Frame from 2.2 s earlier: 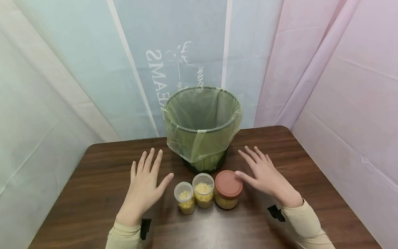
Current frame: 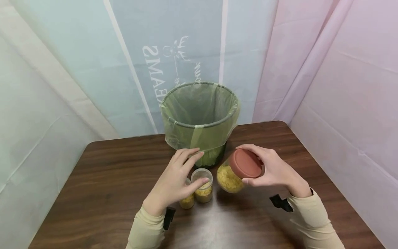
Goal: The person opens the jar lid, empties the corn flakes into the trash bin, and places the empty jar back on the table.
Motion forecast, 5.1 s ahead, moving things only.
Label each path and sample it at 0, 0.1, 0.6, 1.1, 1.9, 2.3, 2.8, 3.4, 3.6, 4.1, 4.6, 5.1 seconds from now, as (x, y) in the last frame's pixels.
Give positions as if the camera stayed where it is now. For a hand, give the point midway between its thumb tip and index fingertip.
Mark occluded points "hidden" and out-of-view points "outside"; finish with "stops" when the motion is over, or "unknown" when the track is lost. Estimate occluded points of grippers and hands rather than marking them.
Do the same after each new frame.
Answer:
clear jar of corn flakes: (234, 174) (234, 174) (232, 171) (225, 168) (215, 174) (212, 176) (211, 175) (207, 173) (210, 174) (211, 175) (211, 177) (211, 183)
reddish-brown jar lid: (246, 164) (247, 164) (248, 160) (244, 159) (233, 164) (229, 166) (229, 166) (225, 165) (228, 168) (227, 169) (229, 171) (230, 177)
left hand: (209, 167) (211, 167) (218, 165) (224, 168) (222, 175) (218, 176) (217, 175) (213, 172) (216, 174) (216, 175) (218, 179) (218, 183)
right hand: (244, 166) (245, 165) (246, 161) (242, 160) (232, 164) (228, 166) (226, 165) (226, 155) (225, 155) (228, 157) (227, 163) (227, 173)

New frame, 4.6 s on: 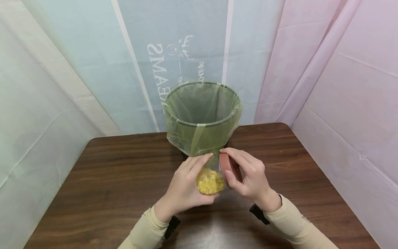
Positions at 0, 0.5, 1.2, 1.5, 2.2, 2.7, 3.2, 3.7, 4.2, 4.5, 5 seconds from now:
right hand: (228, 162) (228, 172) (230, 155) (227, 154) (223, 158) (222, 164) (223, 165) (229, 153) (226, 154) (225, 157) (225, 161)

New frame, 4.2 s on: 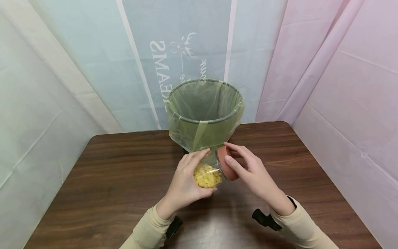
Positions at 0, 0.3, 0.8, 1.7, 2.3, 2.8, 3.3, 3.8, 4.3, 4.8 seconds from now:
reddish-brown jar lid: (228, 163) (227, 163) (228, 164) (228, 163) (226, 159) (227, 159) (229, 161) (232, 161) (236, 159) (239, 160)
right hand: (229, 151) (228, 153) (227, 158) (228, 157) (228, 149) (227, 153) (227, 157) (230, 157) (237, 153) (240, 153)

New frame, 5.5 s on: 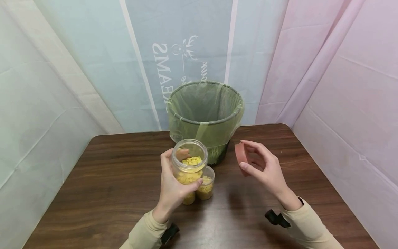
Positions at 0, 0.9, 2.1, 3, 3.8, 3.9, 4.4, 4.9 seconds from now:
clear jar of corn flakes: (189, 165) (170, 164) (158, 166) (152, 166) stops
reddish-brown jar lid: (243, 159) (246, 155) (250, 150) (252, 141) (251, 137) stops
left hand: (193, 166) (174, 166) (162, 168) (155, 168) stops
right hand: (246, 154) (247, 152) (252, 148) (253, 139) stops

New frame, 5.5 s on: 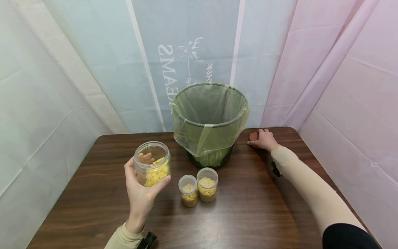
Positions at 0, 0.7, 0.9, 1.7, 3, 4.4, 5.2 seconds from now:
clear jar of corn flakes: (153, 165) (156, 159) (157, 156) (163, 142) (161, 121) (168, 104) (171, 98)
left hand: (157, 168) (160, 160) (162, 157) (167, 143) (162, 120) (169, 107) (170, 94)
right hand: (258, 139) (261, 125) (263, 123) (263, 120) (246, 110) stops

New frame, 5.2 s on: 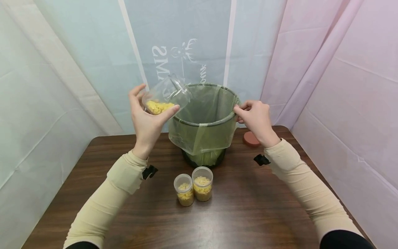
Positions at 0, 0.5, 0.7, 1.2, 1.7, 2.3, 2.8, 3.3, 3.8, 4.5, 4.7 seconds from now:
clear jar of corn flakes: (166, 98) (167, 97) (167, 97) (171, 97) (173, 97) (175, 96) (175, 97) (175, 97) (175, 96) stops
left hand: (165, 95) (165, 93) (162, 92) (167, 91) (170, 89) (173, 89) (174, 89) (177, 89) (178, 88) (182, 90) (184, 89)

